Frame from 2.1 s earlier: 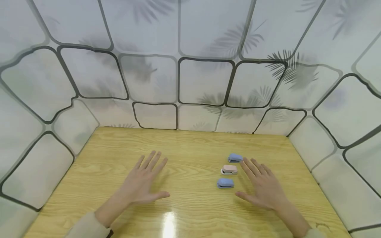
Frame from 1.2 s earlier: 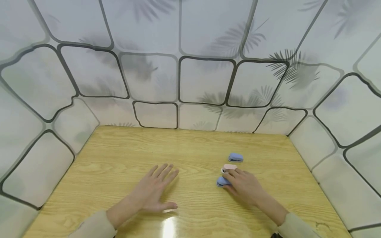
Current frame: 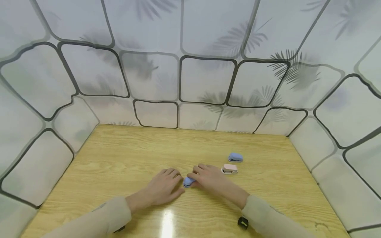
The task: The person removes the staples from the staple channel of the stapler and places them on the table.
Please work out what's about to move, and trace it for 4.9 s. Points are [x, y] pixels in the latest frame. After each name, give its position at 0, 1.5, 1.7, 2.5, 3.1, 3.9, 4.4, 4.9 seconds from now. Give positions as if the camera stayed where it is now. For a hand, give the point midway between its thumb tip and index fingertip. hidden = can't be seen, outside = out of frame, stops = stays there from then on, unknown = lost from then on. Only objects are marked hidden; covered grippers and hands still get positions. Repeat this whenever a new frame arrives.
small blue stapler: [189, 181] [170, 173] [170, 173] [170, 173] [169, 173] [171, 171] [172, 171] [175, 169]
left hand: [183, 184] [167, 178] stops
right hand: [189, 181] [170, 173] [170, 173] [170, 173] [170, 173] [173, 167] [176, 164] [181, 161]

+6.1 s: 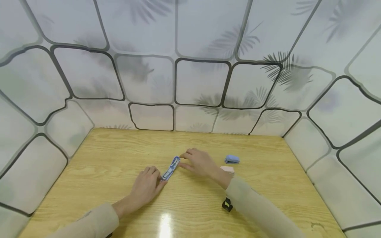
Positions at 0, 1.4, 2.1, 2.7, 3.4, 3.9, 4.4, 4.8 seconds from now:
silver strip of staples: hidden hidden hidden hidden hidden [170, 186] [163, 201] [162, 202]
right hand: [180, 162] [168, 174] [166, 175] [165, 176] [171, 173] [171, 184] [164, 199] [164, 200]

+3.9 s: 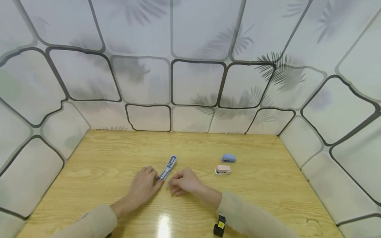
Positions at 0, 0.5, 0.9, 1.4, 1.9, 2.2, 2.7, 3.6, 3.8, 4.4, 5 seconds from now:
small pink stapler: [223, 170] [223, 170] [223, 170] [223, 170] [223, 170] [223, 170] [221, 170] [206, 173] [201, 177] [189, 180] [188, 180]
silver strip of staples: [167, 186] [160, 201] [160, 202] [159, 202] [159, 202] [159, 202] [159, 202] [159, 202] hidden hidden hidden
left hand: [161, 181] [160, 181] [160, 180] [160, 180] [160, 180] [160, 180] [160, 180] [162, 178] [170, 180] [184, 186] [185, 186]
right hand: [169, 183] [161, 199] [162, 200] [177, 189] [202, 174] [216, 167] [223, 169] [208, 172] [202, 174] [191, 178] [190, 178]

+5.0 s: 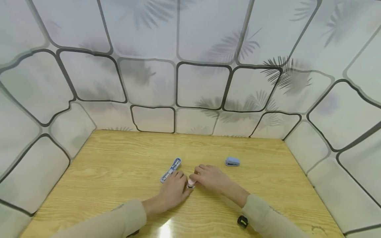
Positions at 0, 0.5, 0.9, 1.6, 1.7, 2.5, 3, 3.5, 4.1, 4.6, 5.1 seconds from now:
small pink stapler: [192, 182] [192, 182] [194, 181] [197, 177] stops
right hand: [193, 181] [194, 179] [196, 174] [201, 168] [202, 168] [208, 171] [199, 179] [193, 181] [192, 182] [194, 181] [200, 183]

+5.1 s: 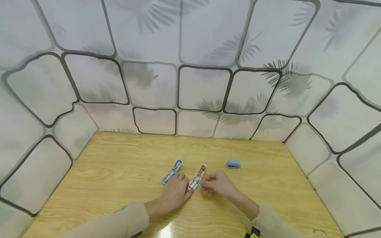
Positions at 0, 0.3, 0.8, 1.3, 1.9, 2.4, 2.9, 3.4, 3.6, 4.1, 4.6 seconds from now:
small blue stapler: [233, 164] [233, 164] [233, 164] [233, 164] [233, 164] [233, 164] [230, 164] [232, 163] [231, 163] [231, 166] [230, 172]
silver strip of staples: [199, 188] [196, 196] [192, 205] [191, 206] [191, 206] [191, 206] [191, 206] [191, 206] [191, 206] [191, 206] hidden
right hand: [201, 184] [198, 193] [193, 203] [195, 200] [215, 184] [224, 176] [230, 166] [232, 164] [233, 164] [232, 166] [230, 172]

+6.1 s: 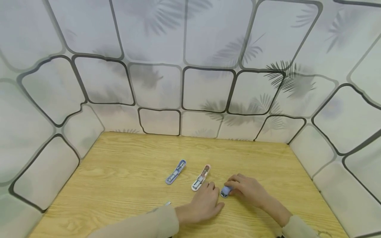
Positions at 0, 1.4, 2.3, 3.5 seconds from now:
right hand: [227, 189] [227, 193] [227, 191] [231, 183]

